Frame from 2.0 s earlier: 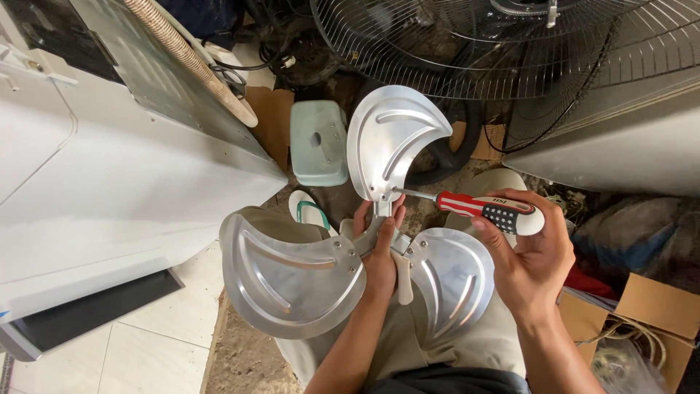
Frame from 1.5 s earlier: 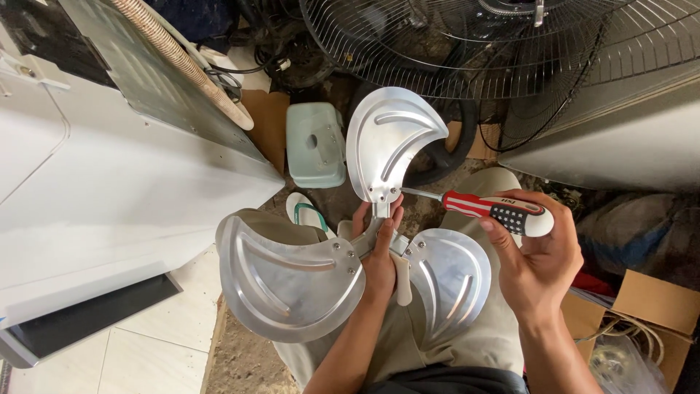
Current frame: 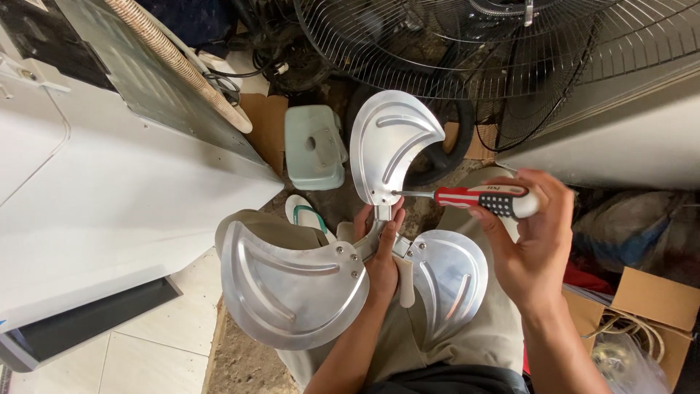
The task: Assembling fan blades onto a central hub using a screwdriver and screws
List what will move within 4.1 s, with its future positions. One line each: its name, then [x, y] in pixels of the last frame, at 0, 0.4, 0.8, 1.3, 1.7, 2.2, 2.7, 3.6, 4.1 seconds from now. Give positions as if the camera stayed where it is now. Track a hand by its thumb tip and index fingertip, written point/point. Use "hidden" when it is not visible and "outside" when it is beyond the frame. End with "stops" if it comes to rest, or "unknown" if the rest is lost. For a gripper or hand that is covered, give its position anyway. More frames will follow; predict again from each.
flag-pattern screwdriver: [476, 198] [466, 183] [444, 176] [443, 173] [445, 176] [436, 179] [429, 179] [435, 170] [437, 175]
metal fan hub with two blades: [378, 250] [378, 248] [371, 245] [367, 241] [370, 243] [368, 242] [366, 240] [364, 240] [368, 232]
single curved metal fan blade: [388, 140] [382, 142] [367, 146] [368, 144] [372, 144] [366, 144] [364, 145] [362, 143] [373, 137]
left hand: [390, 223]/[378, 204] [387, 225]/[374, 207] [378, 221]/[362, 205] [375, 217]/[358, 201] [378, 220]/[365, 204] [371, 217]/[345, 196] [371, 216]/[342, 196] [365, 214]/[348, 192] [363, 213]/[352, 191]
right hand: [478, 213]/[520, 175] [470, 196]/[497, 163] [450, 184]/[465, 151] [461, 163]/[474, 146] [473, 189]/[476, 150] [456, 182]/[472, 144] [449, 183]/[465, 148] [465, 179]/[471, 146] [448, 177]/[475, 148]

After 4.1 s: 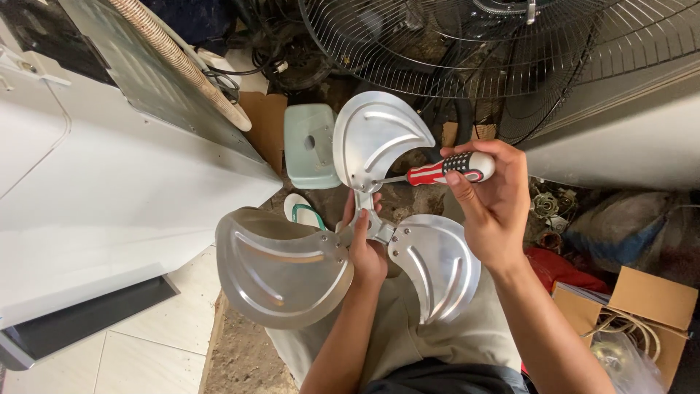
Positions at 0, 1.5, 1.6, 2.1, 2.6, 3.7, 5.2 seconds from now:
flag-pattern screwdriver: [440, 172] [434, 192] [431, 182] [425, 180] [418, 169] [407, 169] [412, 165]
single curved metal fan blade: [374, 135] [380, 141] [377, 143] [372, 143] [368, 144] stops
left hand: [364, 211]/[353, 189] [374, 189]/[375, 212] [372, 191]/[377, 214] [368, 193]/[375, 201] [380, 190]/[372, 211] [384, 187]/[362, 217] [383, 186]/[364, 216]
right hand: [450, 174]/[478, 146] [438, 208]/[461, 174] [436, 194]/[454, 156] [417, 178]/[438, 152] [428, 181]/[451, 141] [424, 172]/[430, 146] [429, 156]/[442, 139]

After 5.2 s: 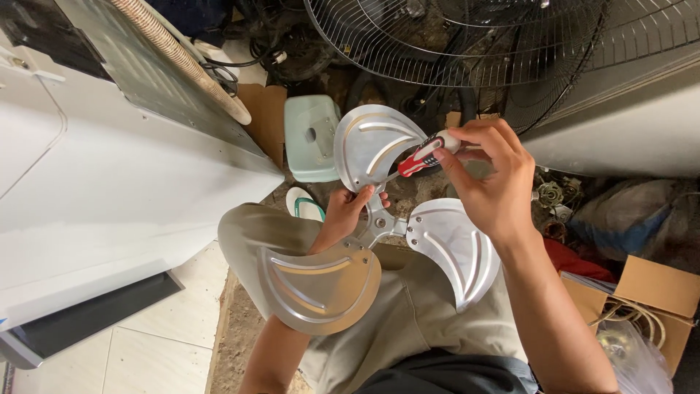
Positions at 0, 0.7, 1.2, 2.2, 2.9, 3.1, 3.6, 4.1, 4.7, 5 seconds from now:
flag-pattern screwdriver: [421, 159] [414, 164] [408, 163] [414, 156] stops
right hand: [438, 149]/[452, 132] [429, 165]/[449, 142] [414, 161]/[432, 138] [421, 150]/[441, 124] [431, 157]/[445, 129] [418, 143]/[442, 126] [417, 145]/[444, 123] [422, 149]/[432, 124] [431, 149]/[445, 125] [426, 152]/[447, 126]

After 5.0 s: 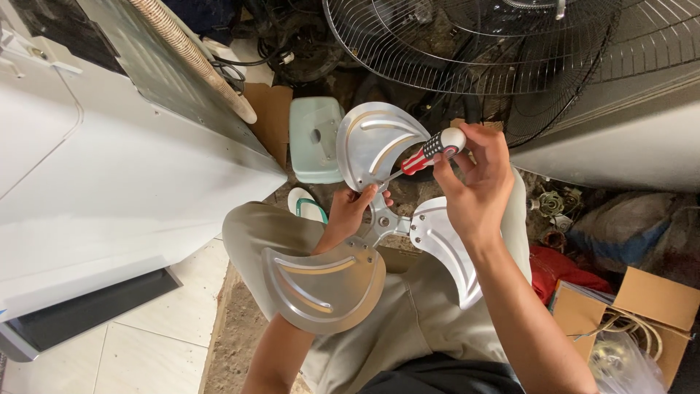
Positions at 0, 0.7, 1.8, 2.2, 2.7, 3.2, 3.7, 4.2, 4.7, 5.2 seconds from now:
flag-pattern screwdriver: [424, 155] [430, 154] [450, 152] [442, 148] [385, 138] [351, 145] [353, 155] [338, 151] [341, 139] [416, 157]
metal fan hub with two blades: [384, 221] [383, 220] [381, 219] [361, 228] [351, 248] [347, 245] [350, 243] [349, 250] [352, 246] [347, 230]
single curved metal fan blade: [375, 140] [376, 137] [372, 136] [342, 157] [332, 205] [332, 206] [334, 206] [330, 212] [334, 206] [330, 178]
left hand: [395, 180]/[369, 209] [394, 179]/[371, 208] [370, 189]/[362, 207] [352, 198]/[345, 218] [341, 223]/[340, 239] [336, 220]/[338, 232] [340, 217]/[342, 229] [340, 228]/[339, 242] [336, 223]/[337, 234] [335, 197]/[340, 201]
right hand: [437, 157]/[460, 131] [445, 146]/[470, 125] [489, 140]/[499, 132] [482, 141]/[488, 136] [409, 133]/[416, 132] [354, 150]/[361, 141] [355, 160]/[360, 150] [340, 153]/[349, 145] [345, 143]/[353, 134] [437, 162]/[426, 154]

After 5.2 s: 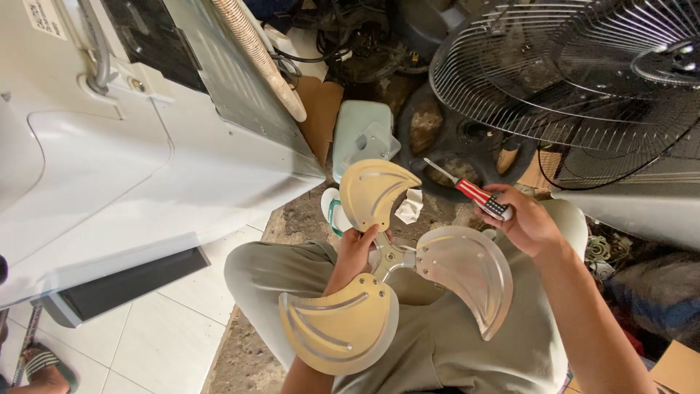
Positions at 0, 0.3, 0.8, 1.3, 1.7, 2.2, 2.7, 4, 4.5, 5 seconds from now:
flag-pattern screwdriver: [472, 192] [507, 207] [484, 176] [496, 186] [497, 198] [428, 165] [426, 161] [404, 217] [405, 217] [424, 194]
metal fan hub with two blades: [389, 257] [399, 276] [430, 321] [404, 288] [370, 250] [367, 248] [364, 255] [349, 278] [364, 277] [365, 251]
single curved metal fan blade: [373, 190] [390, 198] [425, 241] [431, 177] [439, 175] [379, 159] [373, 155] stops
left hand: [383, 222]/[385, 224] [391, 241]/[395, 239] [434, 279]/[420, 296] [396, 263]/[399, 260] [365, 224]/[368, 224] [362, 222]/[370, 221] [356, 229]/[367, 231] [334, 262]/[338, 258] [332, 257]/[325, 251] [340, 246]/[341, 238]
right hand: [496, 201]/[483, 189] [491, 224]/[495, 224] [457, 200]/[472, 189] [468, 190]/[475, 192] [469, 199]/[475, 204] [408, 174]/[408, 175] [408, 166]/[409, 168] [415, 224]/[415, 222] [415, 221]/[416, 214] [421, 201]/[426, 206]

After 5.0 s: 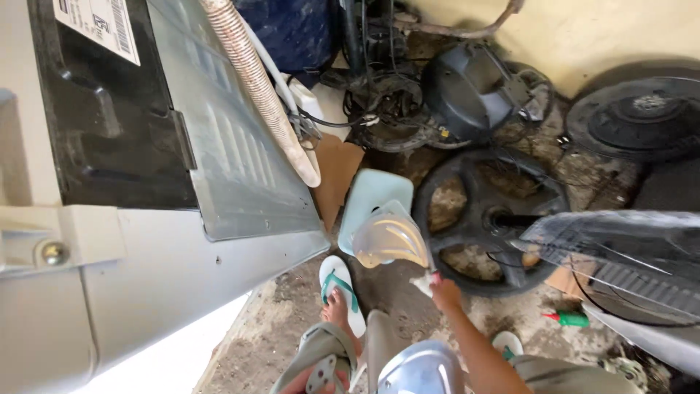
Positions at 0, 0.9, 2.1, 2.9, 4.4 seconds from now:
flag-pattern screwdriver: [434, 276] [435, 248] [466, 240] [521, 353] outside
metal fan hub with two blades: [366, 383] outside [375, 359] outside outside
crumpled white tissue: [422, 283] [423, 264] [445, 252] outside hidden
left hand: [336, 373]/[338, 355] [374, 379]/[379, 361] [360, 328]/[368, 315] outside/[505, 380] outside
right hand: [430, 284]/[436, 289] [418, 254]/[425, 263] [457, 254]/[455, 253] [528, 385]/[529, 375] outside

